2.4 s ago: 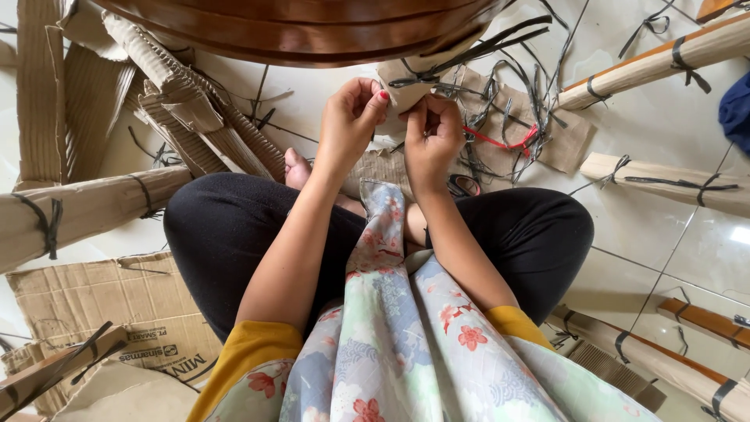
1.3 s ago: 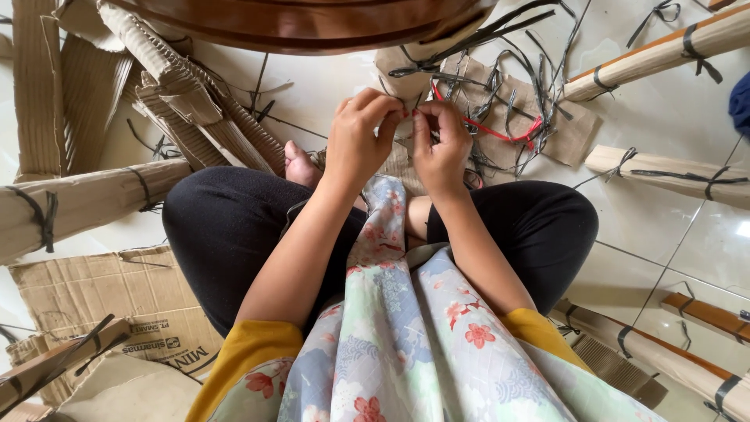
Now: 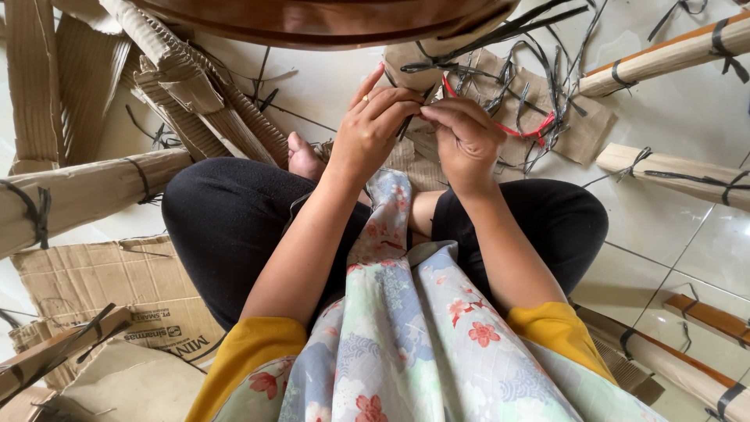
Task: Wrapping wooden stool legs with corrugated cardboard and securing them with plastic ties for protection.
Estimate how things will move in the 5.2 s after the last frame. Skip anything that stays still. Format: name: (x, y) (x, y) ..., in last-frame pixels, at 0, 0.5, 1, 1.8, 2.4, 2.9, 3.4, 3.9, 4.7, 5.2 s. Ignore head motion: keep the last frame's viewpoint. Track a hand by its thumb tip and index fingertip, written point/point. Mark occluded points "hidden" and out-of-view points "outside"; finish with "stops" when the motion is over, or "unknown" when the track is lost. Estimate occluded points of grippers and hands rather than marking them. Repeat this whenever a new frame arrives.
black plastic tie: (412, 110) (402, 101) (404, 119) (388, 107) (413, 92) (412, 93) (408, 101) (402, 98) (398, 96) (395, 90)
left hand: (410, 112)/(417, 104) (379, 98)/(391, 85) (382, 105)/(385, 102) (385, 89)/(391, 100) (382, 83)/(397, 90) (385, 91)/(402, 101) (401, 113)/(400, 105) (394, 111)/(401, 103) (393, 98)/(379, 77) (396, 108)/(366, 76)
right hand: (429, 119)/(424, 110) (410, 108)/(396, 103) (420, 105)/(414, 113) (385, 129)/(386, 129) (438, 95)/(431, 99) (423, 104)/(427, 110) (414, 125)/(414, 128) (399, 115)/(404, 109) (414, 113)/(397, 108) (415, 105)/(403, 94)

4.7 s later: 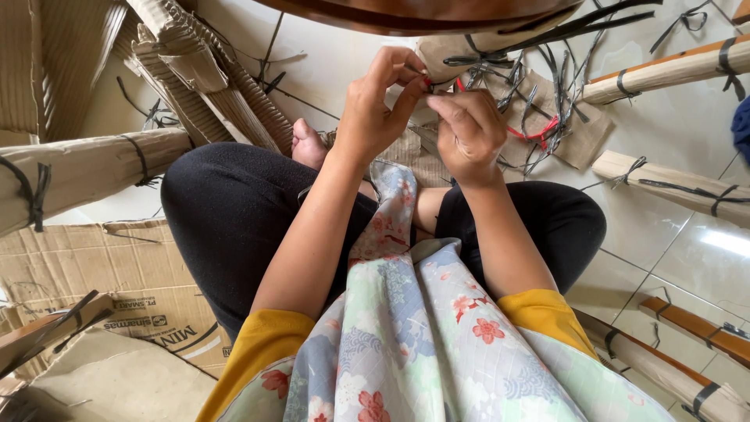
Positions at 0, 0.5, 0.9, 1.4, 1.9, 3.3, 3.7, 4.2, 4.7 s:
black plastic tie: (430, 86) (427, 79) (432, 83) (433, 83) (432, 83) (480, 127) (491, 120) hidden hidden
left hand: (423, 88)/(416, 64) (424, 98)/(403, 60) (424, 101)/(392, 80) (418, 97)/(389, 54) (418, 90)/(385, 72) (463, 145)/(473, 129) (469, 129)/(476, 119) (426, 142)/(419, 136) (386, 81)/(380, 86)
right hand: (442, 105)/(429, 98) (443, 98)/(436, 85) (438, 99)/(434, 88) (438, 95)/(435, 91) (438, 98)/(464, 86) (470, 140)/(468, 116) (483, 127)/(477, 130) (536, 86)/(546, 67) (516, 58)/(505, 46)

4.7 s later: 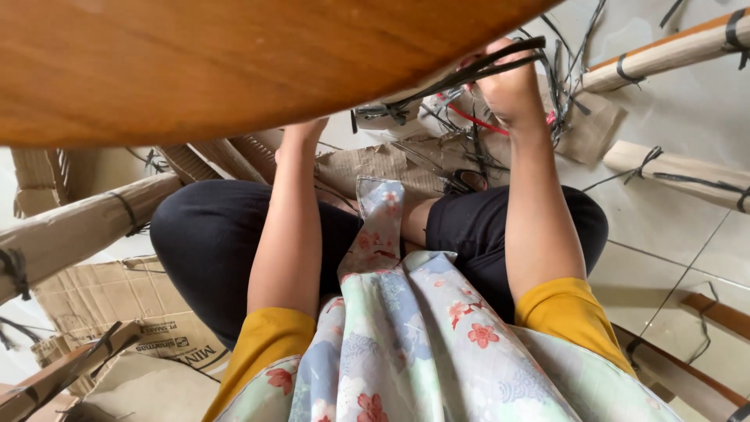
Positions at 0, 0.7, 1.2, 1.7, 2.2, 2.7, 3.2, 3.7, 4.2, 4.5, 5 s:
black plastic tie: hidden (343, 114) (385, 130) (392, 143) (413, 148) (391, 155) (395, 139) (389, 136) (391, 138) (394, 135) (377, 138)
left hand: (346, 107)/(344, 110) (314, 125)/(336, 117) (361, 137)/(373, 128) (379, 145)/(383, 146) (403, 145)/(398, 138) (401, 133)/(396, 128) (390, 137)/(391, 142) (389, 141)/(393, 147) (395, 149)/(395, 161) (389, 135)/(393, 150) (357, 115)/(367, 131)
right hand: (466, 67)/(450, 59) (428, 93)/(435, 110) (407, 116)/(405, 100) (405, 127)/(405, 98) (426, 137)/(417, 136) (399, 180)/(399, 187) (392, 142)/(395, 134) (390, 138)/(389, 136) (402, 138)/(398, 134) (400, 131)/(393, 143) (384, 165)/(387, 166)

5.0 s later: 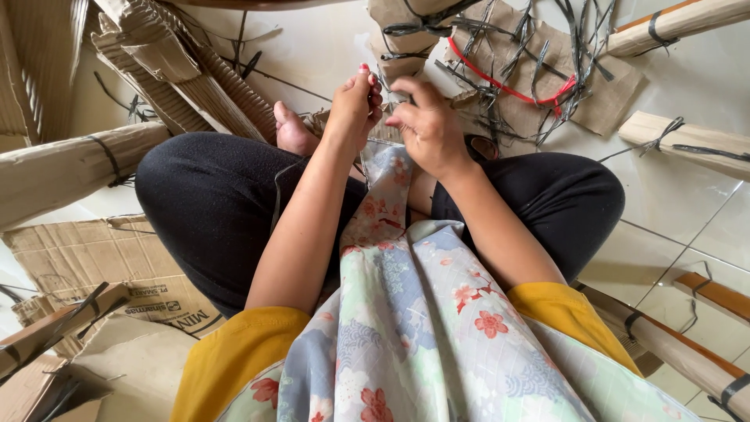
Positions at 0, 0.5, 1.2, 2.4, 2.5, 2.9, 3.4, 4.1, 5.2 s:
black plastic tie: (384, 89) (383, 80) (398, 69) (393, 90) (392, 91) (390, 84) (387, 87) (388, 84) (386, 76)
left hand: (363, 65)/(373, 84) (332, 48)/(348, 58) (377, 66)/(369, 67) (392, 76)/(394, 74) (392, 77)/(395, 75) (388, 98)/(389, 77) (386, 106)/(387, 79) (387, 106)/(387, 77) (379, 79)/(382, 85)
right hand: (391, 116)/(395, 117) (402, 117)/(397, 119) (409, 90)/(417, 92) (390, 104)/(377, 110) (387, 106)/(376, 114) (371, 129)/(370, 126) (391, 94)/(393, 83) (398, 88)/(396, 80) (392, 80)/(390, 77)

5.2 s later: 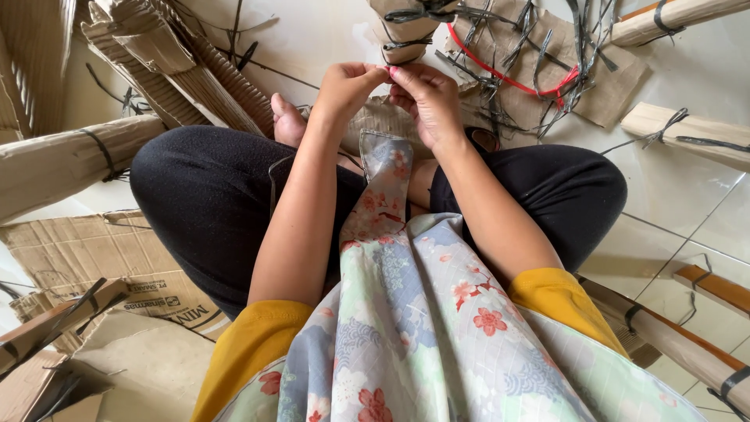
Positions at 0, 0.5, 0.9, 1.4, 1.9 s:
right hand: (396, 74)/(394, 71) (399, 75)/(407, 65) (399, 79)/(413, 62) (401, 79)/(411, 63) (401, 84)/(398, 75)

